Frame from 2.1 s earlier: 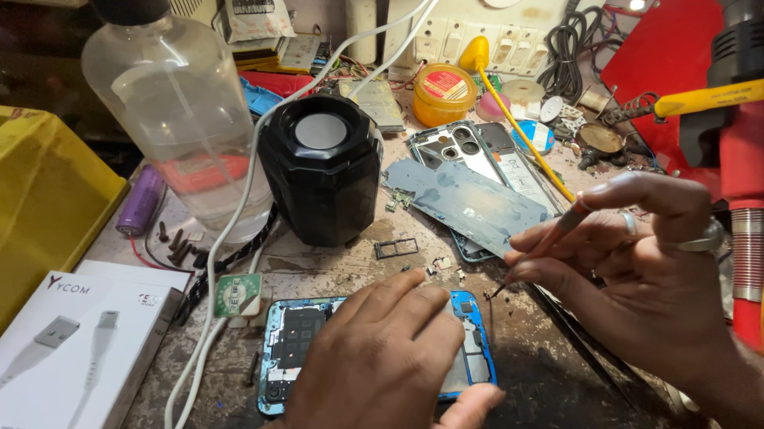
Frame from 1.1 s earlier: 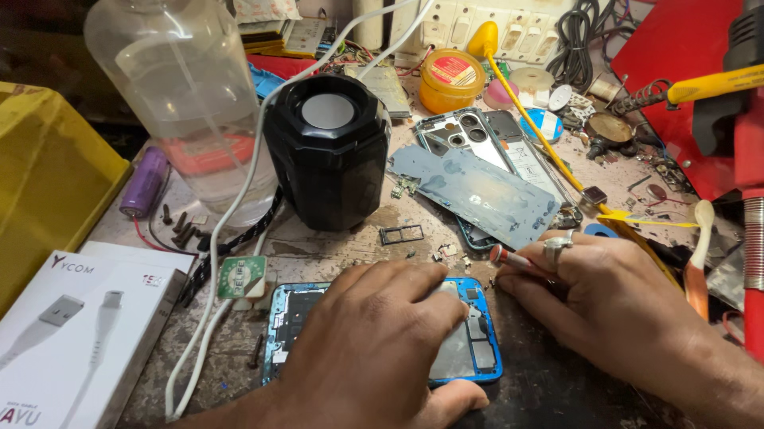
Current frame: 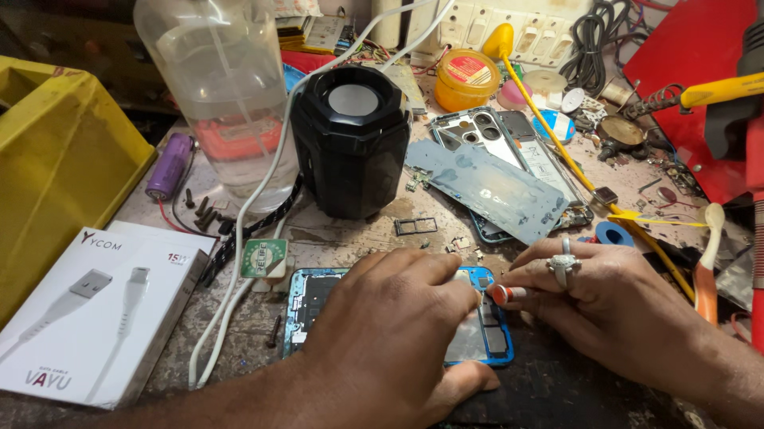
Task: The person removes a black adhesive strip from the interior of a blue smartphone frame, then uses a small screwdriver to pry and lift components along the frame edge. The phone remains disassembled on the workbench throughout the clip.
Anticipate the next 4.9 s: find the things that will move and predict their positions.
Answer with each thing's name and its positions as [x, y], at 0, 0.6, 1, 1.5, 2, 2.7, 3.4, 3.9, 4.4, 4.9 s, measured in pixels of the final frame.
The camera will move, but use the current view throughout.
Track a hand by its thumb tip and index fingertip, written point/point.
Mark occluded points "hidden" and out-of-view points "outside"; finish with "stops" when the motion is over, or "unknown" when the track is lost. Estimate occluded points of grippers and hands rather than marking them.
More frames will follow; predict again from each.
small orange precision screwdriver: [509, 294] [597, 243] [581, 261] [577, 264] [579, 267] [557, 256] [556, 264] [562, 254] [566, 246] [571, 285]
left hand: [486, 391]/[467, 300] [490, 386]/[483, 291] [492, 383]/[504, 300] [488, 390]/[499, 302] [493, 391]/[500, 296] [494, 395]/[483, 312] [496, 361]/[506, 318] [507, 348]/[490, 332] [500, 351]/[499, 326] [498, 400]/[476, 344]
right hand: [527, 312]/[500, 291] [578, 261]/[594, 227] [572, 277]/[634, 207] [574, 285]/[633, 220] [574, 283]/[561, 259] [558, 291]/[588, 223] [554, 289]/[614, 220] [554, 285]/[618, 209] [546, 289]/[617, 210] [560, 302]/[561, 285]

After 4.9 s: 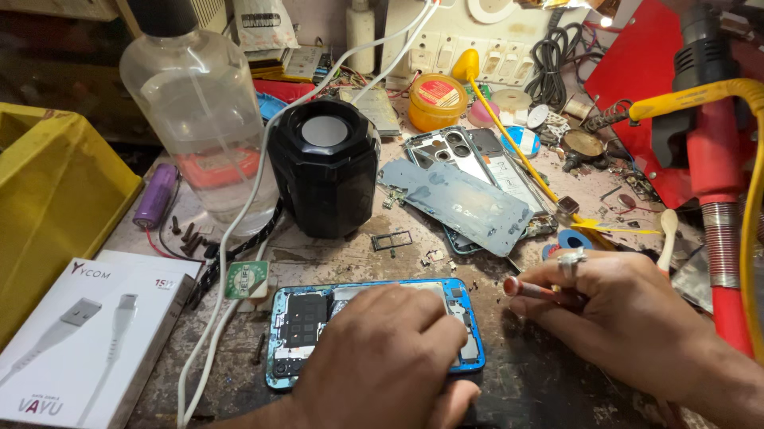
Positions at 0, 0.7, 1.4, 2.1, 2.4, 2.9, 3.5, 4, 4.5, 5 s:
small orange precision screwdriver: [531, 291] [487, 298] [487, 308] [494, 315] [522, 253] [539, 280] [531, 283] [532, 286] [524, 314] [515, 299]
opened blue smartphone: [375, 332] [370, 336] [361, 340] [360, 342] [362, 341] [368, 337] stops
left hand: [462, 400]/[440, 349] [458, 391]/[433, 284] [449, 398]/[426, 286] [452, 402]/[425, 292] [453, 400]/[425, 298] [451, 396]/[438, 320] [456, 399]/[442, 318] [455, 398]/[441, 321] [457, 398]/[445, 327] [462, 403]/[455, 328]
right hand: [522, 307]/[524, 291] [484, 328]/[477, 321] [479, 334]/[472, 325] [480, 339]/[466, 322] [524, 285]/[501, 266] [524, 299]/[535, 263] [524, 299]/[583, 232] [521, 305]/[550, 250] [502, 328]/[572, 260] [517, 320]/[568, 262]

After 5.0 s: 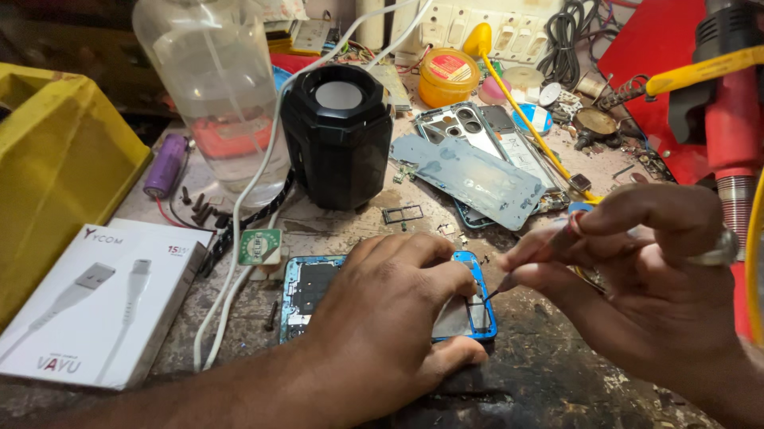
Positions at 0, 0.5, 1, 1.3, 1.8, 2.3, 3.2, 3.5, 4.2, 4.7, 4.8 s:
small orange precision screwdriver: [537, 257] [546, 256] [544, 253] [540, 252] [537, 253] [541, 250] [533, 230] [509, 249] [499, 295] [476, 338] [475, 339]
opened blue smartphone: [387, 302] [392, 297] [394, 295] [394, 296] [392, 297] [395, 296] [385, 297] [380, 296] [380, 302] [371, 307] [372, 309]
left hand: [480, 363]/[473, 290] [475, 367]/[456, 301] [482, 359]/[469, 298] [478, 363]/[465, 307] [477, 363]/[472, 301] [481, 365]/[474, 303] [458, 369]/[456, 304] [461, 366]/[439, 289] [455, 370]/[440, 285] [452, 370]/[438, 288] [451, 374]/[436, 291]
right hand: [538, 279]/[594, 217] [534, 269]/[613, 198] [531, 274]/[607, 204] [538, 285]/[597, 224] [528, 289]/[548, 237] [538, 289]/[565, 213] [530, 253]/[533, 246] [497, 267]/[494, 245] [502, 314]/[498, 290] [497, 341]/[485, 328] [496, 340]/[486, 326]

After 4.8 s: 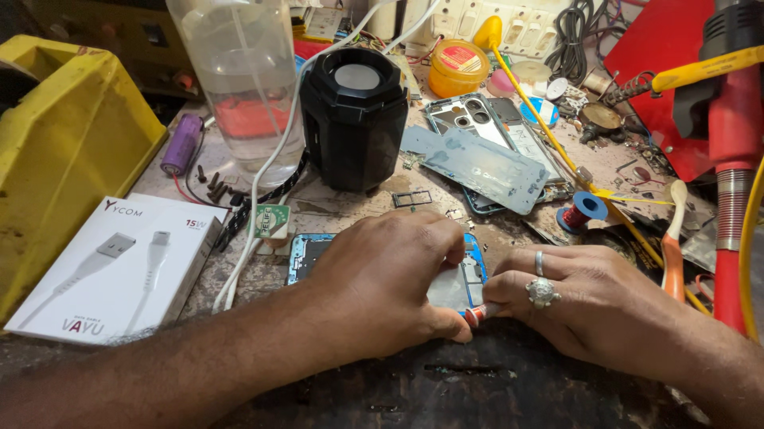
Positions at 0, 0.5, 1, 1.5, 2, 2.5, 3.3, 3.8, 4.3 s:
small orange precision screwdriver: [485, 312] [513, 266] [570, 235] [556, 241] [554, 240] [573, 234] [629, 254] [640, 273] [628, 277]
left hand: [462, 341]/[449, 265] [467, 340]/[446, 268] [468, 340]/[447, 269] [468, 342]/[446, 272] [465, 341]/[447, 273] [504, 324]/[497, 302] [523, 318]/[502, 294] stops
right hand: [505, 313]/[496, 300] [524, 283]/[513, 263] [563, 250]/[627, 166] [552, 257]/[609, 180] [549, 257]/[607, 177] [565, 252]/[604, 182] [618, 266]/[614, 235] [614, 274]/[610, 254] [594, 281]/[589, 261]

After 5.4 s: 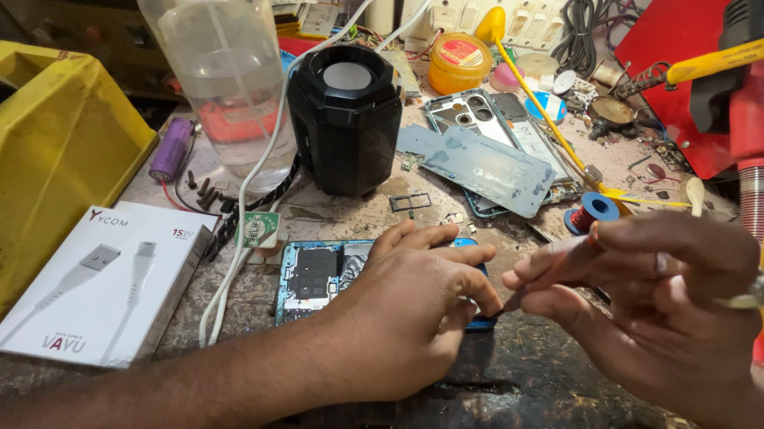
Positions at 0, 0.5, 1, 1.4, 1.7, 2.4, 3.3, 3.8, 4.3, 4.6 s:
small orange precision screwdriver: [554, 273] [545, 281] [558, 291] [551, 273] [546, 290] [501, 284] [454, 258] [520, 188] [493, 225] [491, 293]
opened blue smartphone: [384, 286] [384, 287] [389, 284] [387, 281] [386, 282] [369, 292] [364, 295] [364, 293] [383, 287] [372, 291]
left hand: [461, 315]/[495, 312] [476, 350]/[469, 302] [472, 338]/[459, 245] [474, 336]/[457, 234] [468, 338]/[451, 228] [438, 339]/[430, 233] [408, 269]/[424, 197] [443, 295]/[448, 230] [436, 359]/[448, 289] [430, 357]/[456, 283]
right hand: [539, 303]/[600, 221] [540, 316]/[593, 237] [544, 317]/[605, 246] [552, 306]/[603, 247] [531, 319]/[603, 243] [512, 307]/[498, 283] [457, 281]/[444, 263] [508, 210]/[491, 194] [498, 253]/[492, 253] [497, 316]/[486, 307]

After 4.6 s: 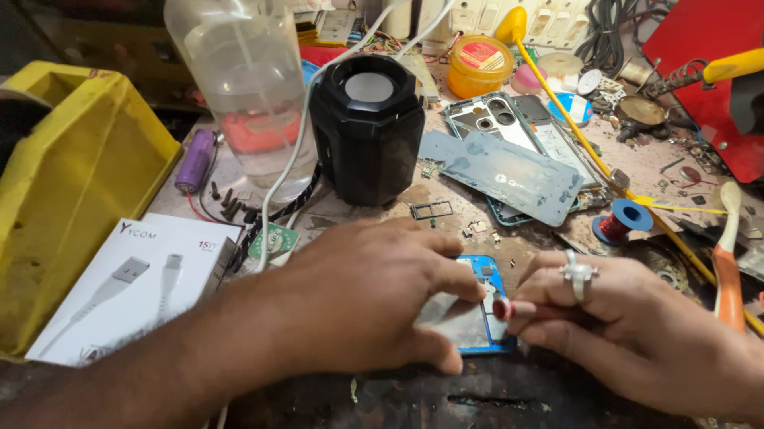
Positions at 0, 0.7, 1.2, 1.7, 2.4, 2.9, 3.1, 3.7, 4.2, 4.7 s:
small orange precision screwdriver: [521, 310] [493, 340] [497, 330] [497, 327] [481, 352] [490, 342] [504, 310] [614, 212] [642, 198] [693, 187]
opened blue smartphone: [399, 309] [387, 314] [384, 316] [384, 319] [380, 323] [380, 323] [381, 322] [413, 314] stops
left hand: [459, 378]/[485, 300] [440, 361]/[473, 302] [443, 368]/[466, 307] [440, 371]/[470, 302] [436, 368]/[469, 304] [440, 375]/[475, 304] [441, 375]/[467, 309] [510, 348]/[505, 329] [519, 241]/[490, 241] [543, 286]/[523, 244]
right hand: [527, 334]/[516, 324] [506, 356]/[492, 338] [503, 352]/[488, 329] [507, 354]/[491, 333] [505, 361]/[490, 333] [518, 358]/[491, 343] [521, 341]/[503, 317] [614, 226]/[588, 201] [636, 208]/[625, 164] [697, 205]/outside

